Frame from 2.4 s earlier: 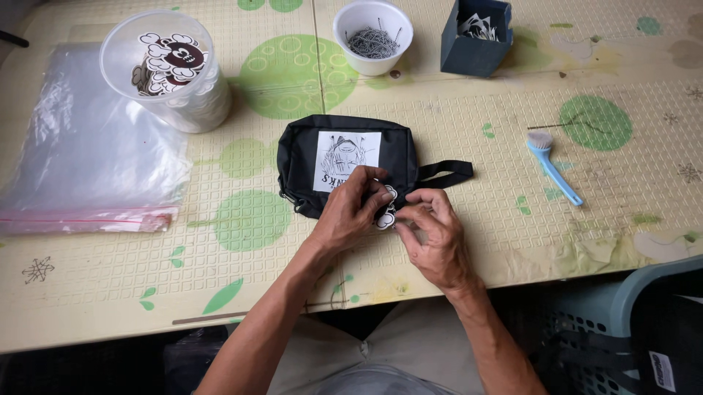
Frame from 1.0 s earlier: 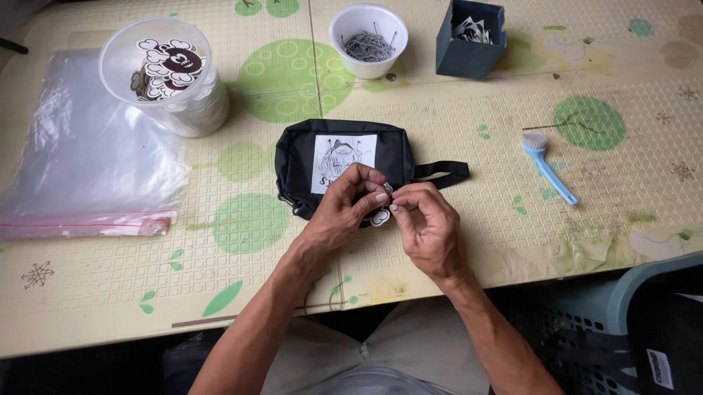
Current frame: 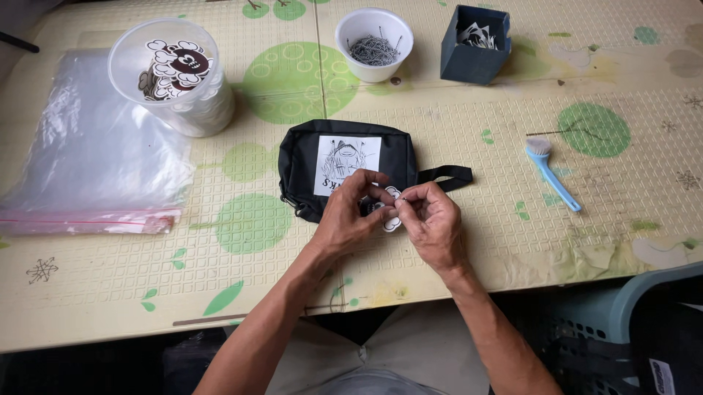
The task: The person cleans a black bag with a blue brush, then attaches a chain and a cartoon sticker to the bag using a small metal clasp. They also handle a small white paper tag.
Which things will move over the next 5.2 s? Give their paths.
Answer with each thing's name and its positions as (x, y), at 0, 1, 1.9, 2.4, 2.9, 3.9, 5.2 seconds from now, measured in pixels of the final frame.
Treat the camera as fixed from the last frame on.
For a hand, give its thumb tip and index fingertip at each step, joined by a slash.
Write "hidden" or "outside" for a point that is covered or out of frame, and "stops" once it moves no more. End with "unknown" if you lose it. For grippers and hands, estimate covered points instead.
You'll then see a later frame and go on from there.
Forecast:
right hand: (401, 201)/(404, 200) (406, 201)/(406, 188) (412, 202)/(415, 192) (403, 204)/(407, 190) (405, 203)/(403, 199) (401, 213)/(403, 216) (405, 207)/(401, 207)

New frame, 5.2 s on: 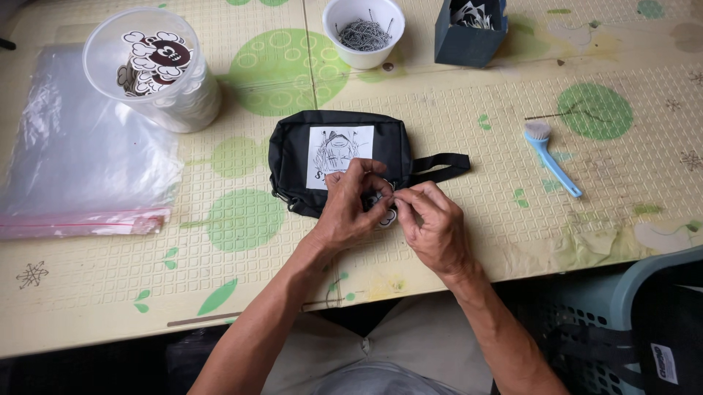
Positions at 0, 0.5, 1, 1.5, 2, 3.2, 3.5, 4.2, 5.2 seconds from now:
left hand: (390, 203)/(386, 173) (391, 204)/(390, 179) (392, 204)/(390, 184) (378, 193)/(375, 176) (388, 193)/(380, 176) (387, 197)/(378, 174) (380, 196)/(372, 174) (372, 186)/(369, 181) (330, 163)/(329, 158)
right hand: (400, 198)/(395, 198) (406, 197)/(401, 206) (402, 196)/(397, 203) (402, 195)/(396, 202) (402, 194)/(396, 204) (401, 194)/(398, 201) (402, 197)/(399, 205) (401, 200)/(399, 206) (402, 200)/(405, 187)

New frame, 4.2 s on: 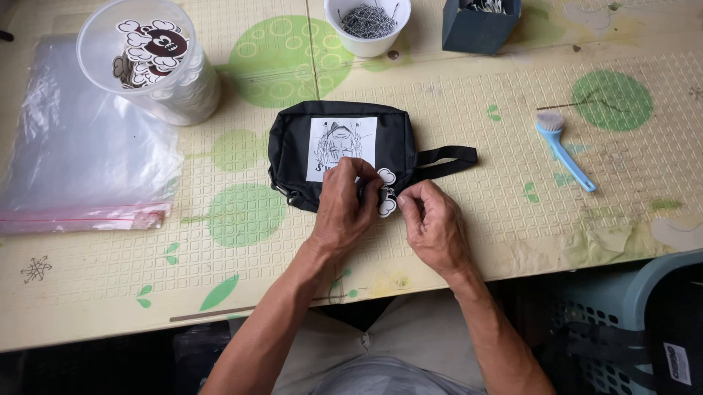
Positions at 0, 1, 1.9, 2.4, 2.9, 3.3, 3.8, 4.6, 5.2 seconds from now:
black pouch bag with white label: (341, 153) (341, 153) (344, 169) (350, 168) (341, 168) stops
small black and white logo sticker: hidden hidden hidden hidden hidden hidden outside (353, 97) (358, 100)
left hand: (375, 181)/(371, 176) (331, 157)/(330, 152) (300, 185)/(286, 153) (347, 135)/(316, 133) (365, 122)/(332, 120) (363, 120)/(329, 120) (363, 119)/(328, 120) (340, 105)/(342, 96) (343, 99)/(350, 102)
right hand: (404, 196)/(403, 201) (406, 196)/(409, 182) (397, 172)/(390, 154) (400, 150)/(391, 148) (514, 11)/(513, 14) (486, 2)/(501, 5) outside (363, 87)/(367, 87) (368, 90)/(371, 91)

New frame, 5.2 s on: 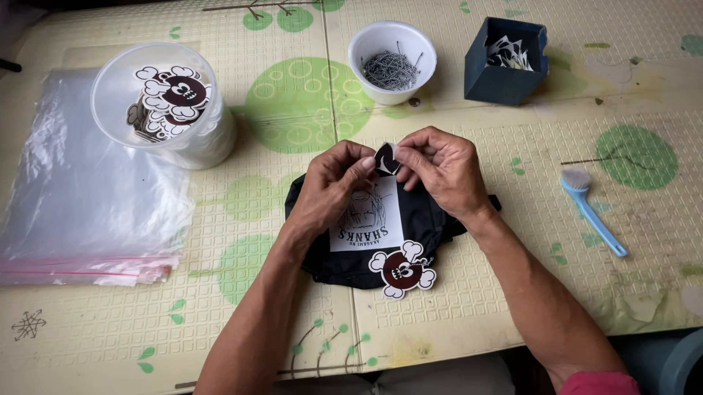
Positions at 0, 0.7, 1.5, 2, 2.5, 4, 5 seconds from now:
dark blue square box: (505, 63) (505, 63) (505, 63) (505, 63) (505, 63) (516, 48) (514, 45)
small black and white logo sticker: (386, 159) (405, 138) hidden hidden hidden hidden hidden
right hand: (398, 150)/(400, 150) (416, 131)/(420, 129) (514, 61)/(544, 53) (534, 40)/(542, 38) (538, 41)/(535, 35) (528, 68)/(547, 59) (513, 104)/(513, 86)

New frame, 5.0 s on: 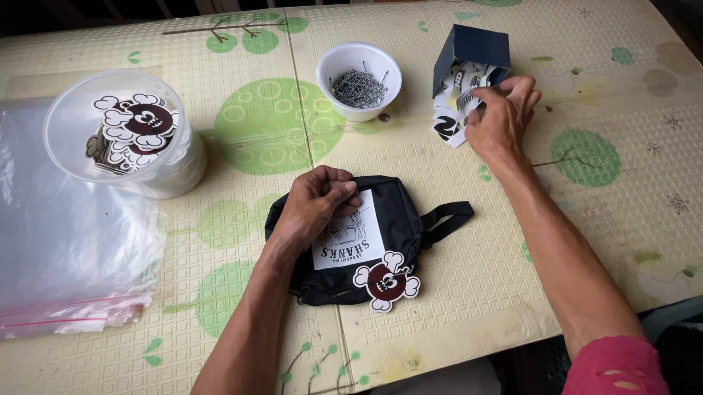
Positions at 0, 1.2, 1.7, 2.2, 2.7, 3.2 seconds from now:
rectangular white sticker with black lettering: (469, 102) (466, 122) (362, 190) (365, 201) stops
left hand: (354, 184)/(351, 181) (355, 187)/(352, 183) (357, 198)/(349, 180) (365, 210)/(364, 176) (350, 183)/(350, 174) (347, 190)/(343, 183)
right hand: (476, 115)/(474, 99) (466, 117)/(467, 120) (373, 189)/(370, 181) (370, 190)/(371, 167) (372, 199)/(368, 194) (375, 206)/(375, 193)

